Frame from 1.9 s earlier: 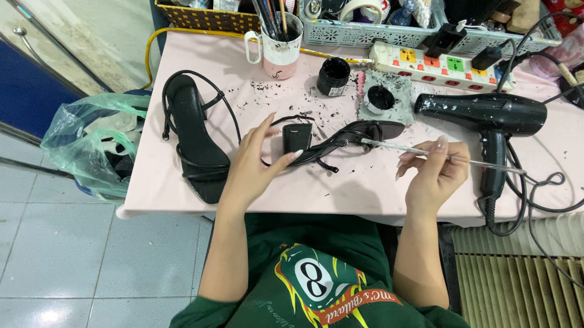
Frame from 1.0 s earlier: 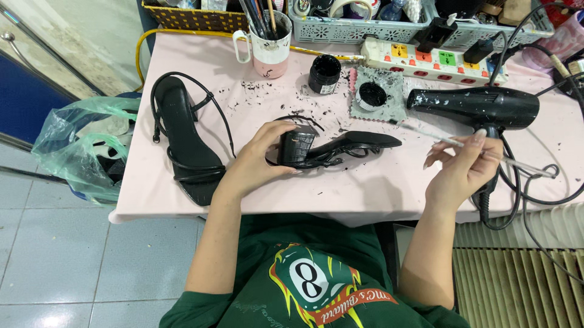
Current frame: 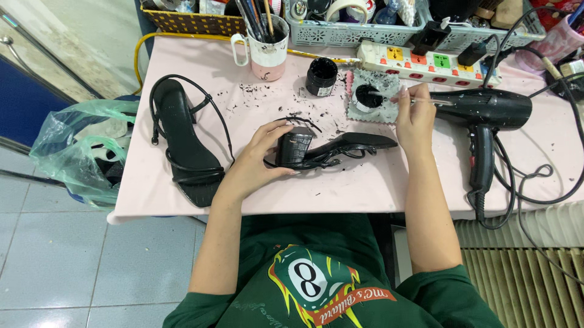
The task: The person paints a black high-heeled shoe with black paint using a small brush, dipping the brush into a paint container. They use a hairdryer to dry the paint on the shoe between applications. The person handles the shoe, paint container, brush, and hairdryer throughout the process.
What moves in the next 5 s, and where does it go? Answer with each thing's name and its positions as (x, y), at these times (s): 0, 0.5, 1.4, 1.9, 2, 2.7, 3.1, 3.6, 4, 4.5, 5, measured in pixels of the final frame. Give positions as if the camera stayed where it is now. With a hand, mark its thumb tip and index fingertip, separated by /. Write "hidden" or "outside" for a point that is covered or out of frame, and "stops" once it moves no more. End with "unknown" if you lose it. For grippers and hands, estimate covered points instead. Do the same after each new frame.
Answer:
black high-heeled sandal: (329, 149) (326, 149) (330, 149) (338, 144) stops
thin clear-handled paintbrush: (411, 98) (359, 170) (350, 180) (362, 179) (359, 177) (344, 181) (359, 183) (357, 201) (364, 193) (436, 125) (407, 148)
left hand: (294, 178)/(293, 126) (293, 174)/(283, 120) (299, 176)/(287, 124) (315, 177)/(296, 130) stops
right hand: (404, 90)/(404, 97) (357, 153)/(362, 157) (368, 153)/(369, 160) (369, 158)/(374, 167) (366, 158)/(366, 167) (351, 160)/(354, 166) (369, 158)/(365, 161) (354, 179)/(357, 185) (357, 174)/(359, 180) (428, 135)/(429, 126) (463, 139)/(496, 130)

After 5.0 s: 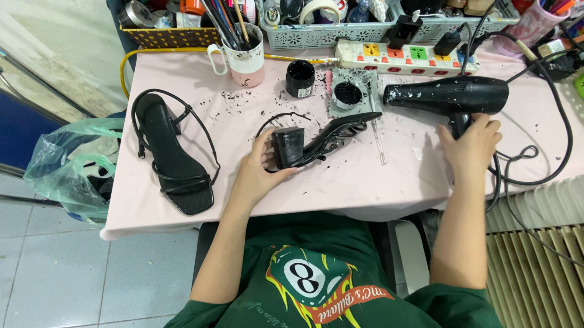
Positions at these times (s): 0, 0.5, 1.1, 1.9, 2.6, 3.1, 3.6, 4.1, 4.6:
black high-heeled sandal: (319, 142) (319, 143) (309, 154) (309, 151) (311, 147) (309, 135) (308, 133) (311, 135) (310, 151)
black paint-flecked hairdryer: (454, 96) (470, 85) (384, 115) (386, 95) (403, 85) (347, 61) (317, 50) (331, 53) (414, 91)
left hand: (297, 174)/(272, 128) (297, 176)/(271, 128) (298, 174)/(273, 131) (295, 176)/(269, 130) (292, 175)/(261, 126) (283, 170)/(260, 143) (276, 166)/(262, 152) (282, 171)/(263, 130) (280, 173)/(268, 132)
right hand: (444, 128)/(474, 117) (459, 126)/(469, 121) (399, 149)/(410, 132) (400, 136)/(413, 110) (416, 132)/(432, 121) (383, 109)/(389, 77) (364, 93)/(363, 54) (374, 99)/(373, 61) (435, 133)/(445, 114)

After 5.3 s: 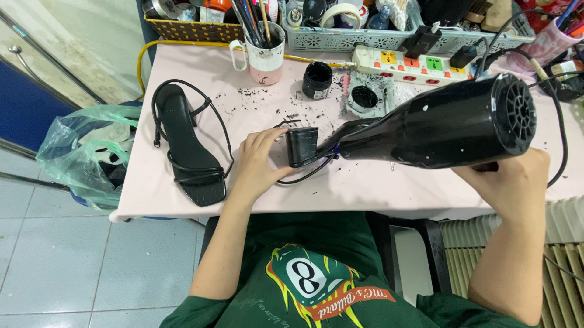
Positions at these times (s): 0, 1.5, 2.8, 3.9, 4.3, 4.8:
black paint-flecked hairdryer: (447, 126) (450, 135) (447, 137) (471, 93) (475, 96) (475, 96)
right hand: (452, 160)/(472, 153) (450, 162)/(468, 150) (443, 164)/(464, 150) (458, 125)/(479, 120) (411, 133)/(418, 111) (403, 134)/(403, 120)

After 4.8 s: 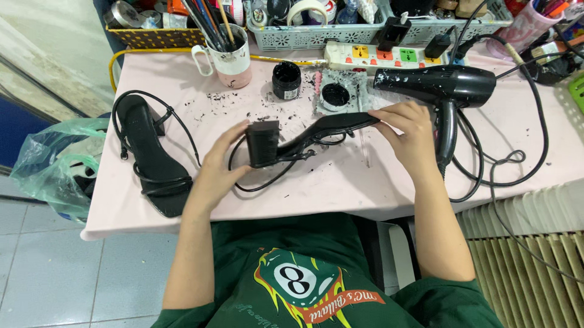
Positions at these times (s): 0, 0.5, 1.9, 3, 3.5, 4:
black high-heeled sandal: (306, 137) (298, 121) (304, 142) (302, 144) (294, 105) (297, 106)
left hand: (251, 172)/(246, 125) (233, 138)/(223, 90) (232, 140)/(238, 142) (249, 151)/(233, 113) (235, 126)/(233, 87) (292, 149)/(293, 135)
right hand: (375, 128)/(373, 114) (367, 138)/(369, 120) (366, 144)/(379, 118) (361, 151)/(377, 130) (346, 111)/(350, 92) (341, 114)/(345, 102)

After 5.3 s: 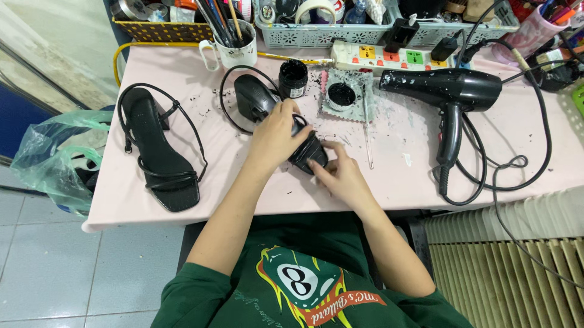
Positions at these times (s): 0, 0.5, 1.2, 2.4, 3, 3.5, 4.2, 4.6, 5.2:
thin clear-handled paintbrush: (367, 128) (370, 118) (412, 104) (403, 133) (359, 148) (359, 156) stops
left hand: (310, 127)/(294, 114) (305, 145)/(290, 142) (304, 141)/(292, 137) (292, 152)/(286, 151) stops
right hand: (311, 164)/(320, 148) (366, 130)/(375, 113) (394, 97)/(383, 92) (387, 122)/(386, 130) (347, 143)/(350, 148) (346, 144)/(349, 151) stops

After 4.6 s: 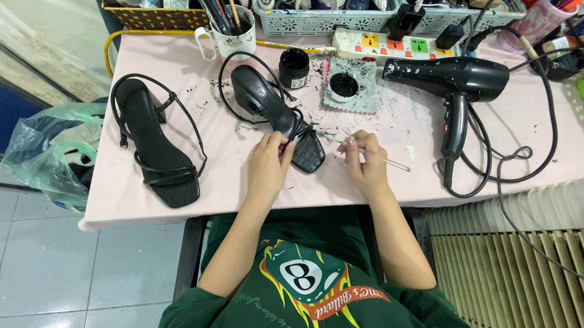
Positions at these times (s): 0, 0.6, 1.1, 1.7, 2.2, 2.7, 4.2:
thin clear-handled paintbrush: (364, 151) (362, 154) (360, 151) (360, 156) (419, 145) (373, 80) (330, 170)
left hand: (294, 144)/(286, 147) (294, 144)/(286, 147) (294, 145)/(286, 147) (297, 148)/(287, 148) (295, 150)/(281, 153) (291, 150)/(279, 152) (287, 151)/(276, 153)
right hand: (350, 139)/(353, 144) (347, 140)/(352, 148) (347, 140)/(351, 146) (346, 144)/(350, 150) (396, 125)/(392, 131) (365, 73)/(372, 77) (313, 162)/(323, 169)

